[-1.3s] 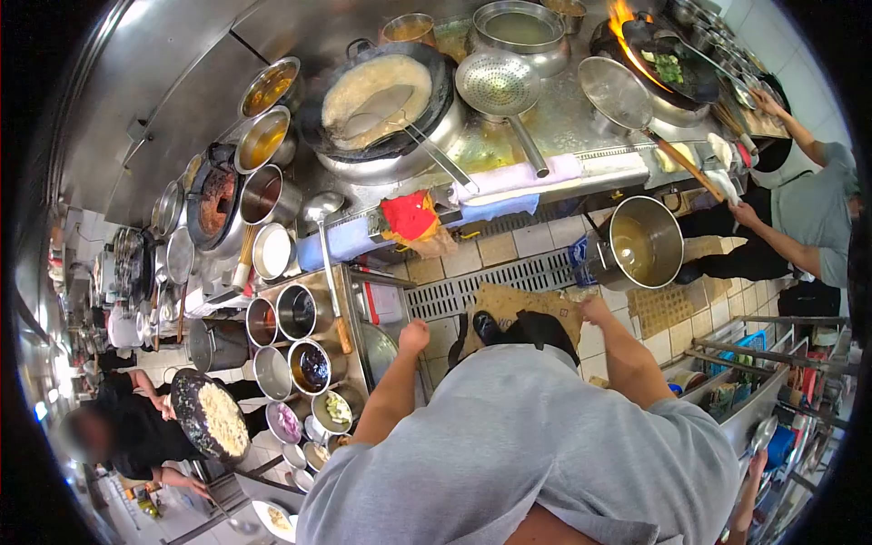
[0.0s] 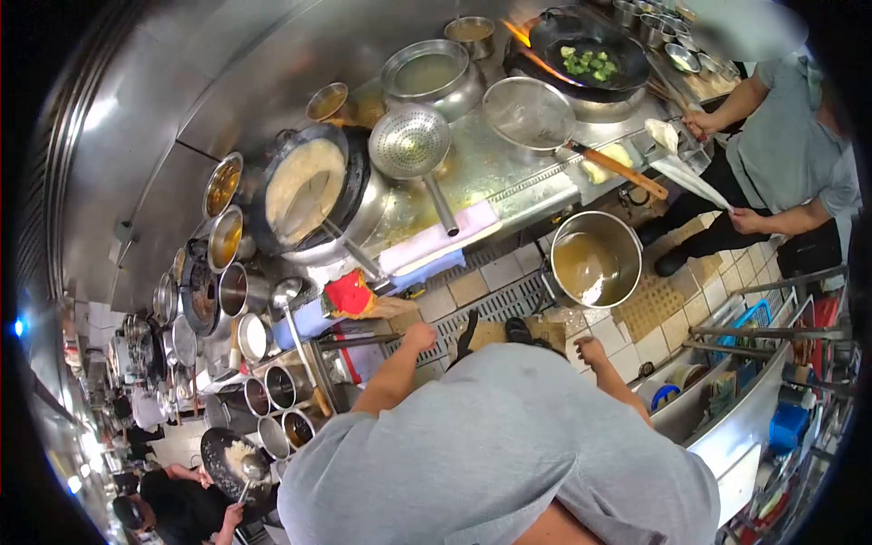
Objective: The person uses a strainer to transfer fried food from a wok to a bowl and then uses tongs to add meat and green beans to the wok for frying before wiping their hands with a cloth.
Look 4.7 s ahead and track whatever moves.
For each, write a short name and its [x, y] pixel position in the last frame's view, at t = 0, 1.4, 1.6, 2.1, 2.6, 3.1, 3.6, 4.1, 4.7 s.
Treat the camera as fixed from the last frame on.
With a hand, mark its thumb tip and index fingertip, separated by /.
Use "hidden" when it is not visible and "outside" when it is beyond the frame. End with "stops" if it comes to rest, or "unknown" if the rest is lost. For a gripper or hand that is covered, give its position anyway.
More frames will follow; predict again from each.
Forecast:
left hand: [436, 332]/[428, 338] [413, 381]/[411, 383] [414, 385]/[411, 386] [433, 445]/[432, 447] [295, 528]/[301, 528] unknown
right hand: [578, 339]/[572, 340] [546, 323]/[546, 330] [560, 344]/[563, 339] [529, 417]/[532, 422] outside unknown

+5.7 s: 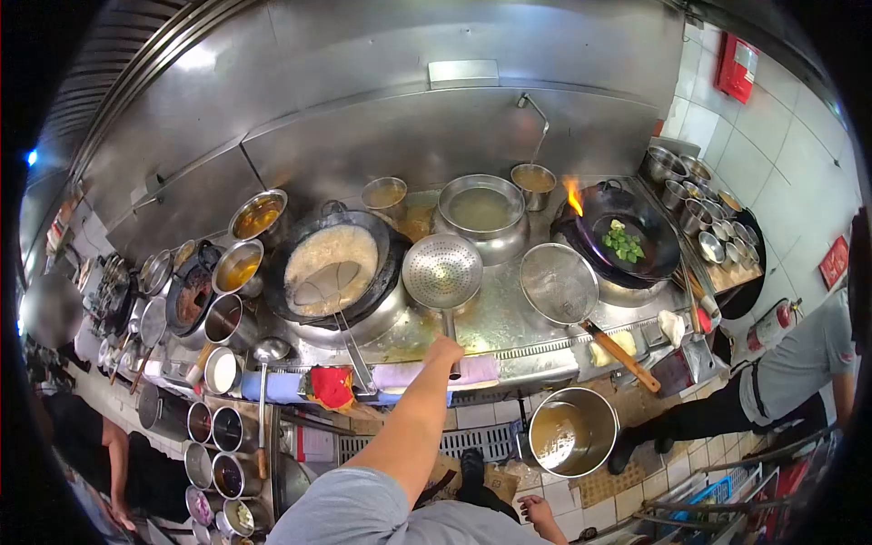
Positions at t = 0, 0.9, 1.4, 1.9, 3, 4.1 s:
perforated steel skimmer: [441, 271] [211, 267] [221, 275] [269, 278] [248, 281] [336, 248]
fine mesh strainer with metal handle: [327, 287] [327, 284] [328, 253] [342, 264] [355, 243] [423, 186]
batch of golden fried strips: hidden hidden [279, 313] [287, 301] [239, 288] [330, 255]
left hand: [455, 345]/[444, 338] [248, 370]/[243, 356] [229, 348]/[225, 341] [280, 339]/[284, 336] [242, 314]/[238, 319] [327, 316]/[331, 318]
right hand: [524, 494]/[518, 500] [342, 375]/[348, 351] [386, 265]/[389, 260] [371, 316]/[367, 314] [357, 335]/[357, 325] [456, 318]/[458, 306]

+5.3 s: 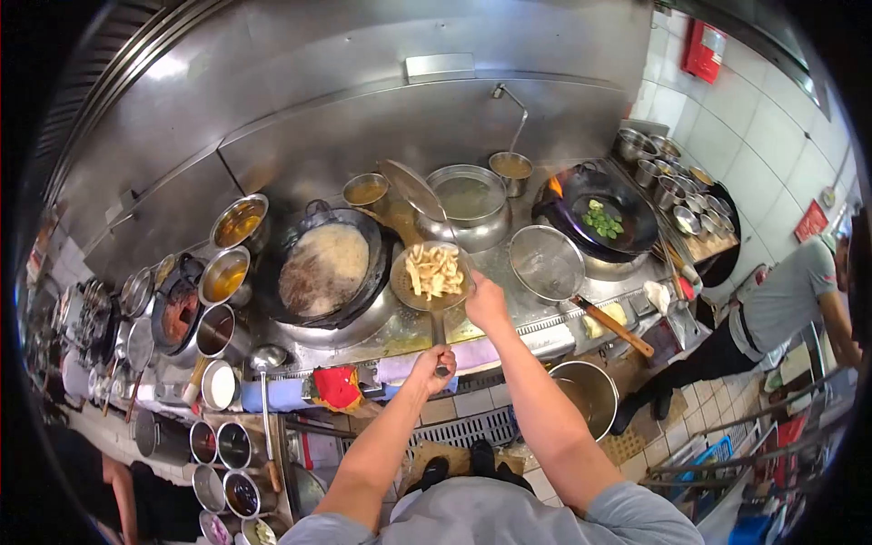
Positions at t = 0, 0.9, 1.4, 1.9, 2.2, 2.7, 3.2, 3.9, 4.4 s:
perforated steel skimmer: [433, 277] [582, 513] hidden outside [466, 428] [235, 257] [257, 275] [272, 283] [276, 278]
fine mesh strainer with metal handle: [413, 191] [596, 524] hidden hidden [613, 463] [325, 218] [322, 262] [286, 214] [333, 244]
batch of golden fried strips: [433, 271] [585, 510] outside outside outside outside hidden hidden hidden
left hand: [450, 345]/[444, 350] [454, 536]/[459, 540] outside outside [348, 501]/[368, 495] [236, 325]/[234, 321] [281, 327]/[281, 331] [279, 328]/[278, 332] [300, 298]/[298, 299]
right hand: [473, 287]/[467, 269] outside outside outside outside [389, 291]/[392, 292] [366, 315]/[365, 309] [360, 283]/[356, 274] [352, 302]/[350, 288]

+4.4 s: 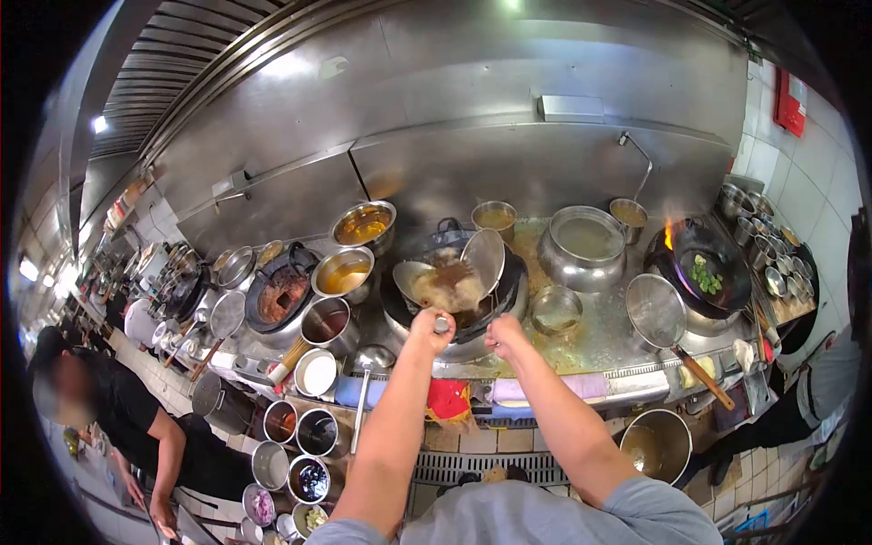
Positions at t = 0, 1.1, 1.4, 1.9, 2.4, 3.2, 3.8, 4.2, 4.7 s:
perforated steel skimmer: [422, 283] [430, 273] [417, 275] [435, 278] [442, 264] [432, 279] [447, 264] [565, 291] [558, 302]
fine mesh strainer with metal handle: [481, 263] [454, 195] [469, 200] [456, 244] [400, 125] [413, 184] [470, 195] [612, 229] [635, 273]
batch of browned meat pieces: [439, 287] [428, 273] [424, 284] [434, 282] [435, 267] [428, 282] [451, 262] [577, 292] [568, 303]
left hand: [443, 307]/[441, 308] [419, 305]/[414, 309] [418, 305]/[414, 309] [436, 303]/[433, 305] [443, 327]/[443, 328] [438, 336]/[436, 341] [451, 343]/[450, 345] [550, 351]/[554, 352] [542, 369]/[535, 371]
right hand: [491, 319]/[489, 307] [511, 272]/[510, 263] [513, 274]/[514, 269] [490, 298]/[487, 294] [491, 242]/[484, 225] [479, 300]/[476, 283] [526, 317]/[527, 297] [626, 370]/[632, 353] [645, 388]/[648, 376]

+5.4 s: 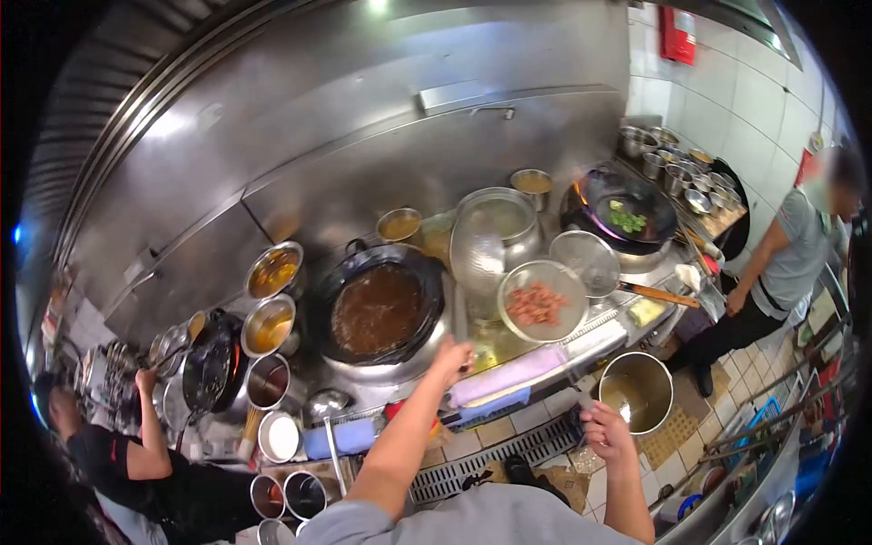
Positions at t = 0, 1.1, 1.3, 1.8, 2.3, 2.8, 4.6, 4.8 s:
perforated steel skimmer: [477, 252] [483, 280] stops
fine mesh strainer with metal handle: [542, 301] hidden [771, 514] [497, 283] [490, 294] stops
batch of browned meat pieces: [535, 304] outside outside outside outside outside hidden hidden
left hand: [470, 345]/[467, 339] [541, 458]/[541, 467] [515, 472]/[512, 473] [421, 417]/[419, 416] [438, 398]/[444, 391] [480, 468]/[486, 467] [501, 467]/[503, 465] [491, 467]/[495, 463]
right hand: [595, 407]/[594, 398] outside outside [559, 402]/[558, 385] [553, 433]/[554, 425] outside outside outside

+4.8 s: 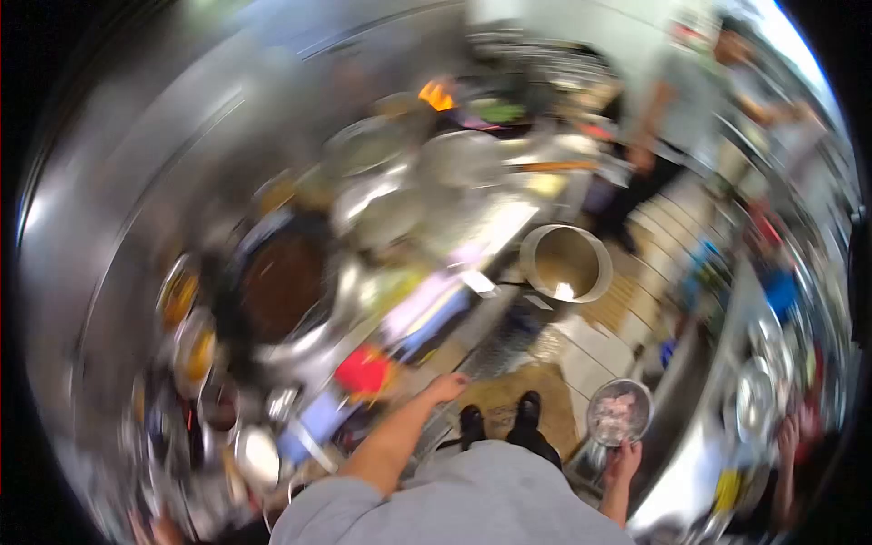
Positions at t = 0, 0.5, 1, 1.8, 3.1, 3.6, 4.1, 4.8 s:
small steel bowl of raw meat: [619, 413] [354, 350] [355, 359] [355, 359] [355, 359] [346, 367] [317, 386] [304, 389]
long metal tongs: hidden hidden hidden [514, 282] [356, 373] [383, 283] [323, 299] [279, 274]
left hand: [464, 384]/[465, 379] [384, 412]/[387, 410] [418, 461]/[418, 459] [465, 424]/[457, 418] [410, 374]/[401, 366] [357, 381]/[352, 380] [334, 403]/[328, 400] [313, 414]/[312, 412]
right hand: [623, 436]/[627, 434] [374, 360]/[376, 356] [541, 329]/[539, 326] [537, 281]/[542, 279] [452, 353]/[430, 338] [433, 231]/[405, 220] [376, 233]/[348, 224] [338, 213]/[318, 201]

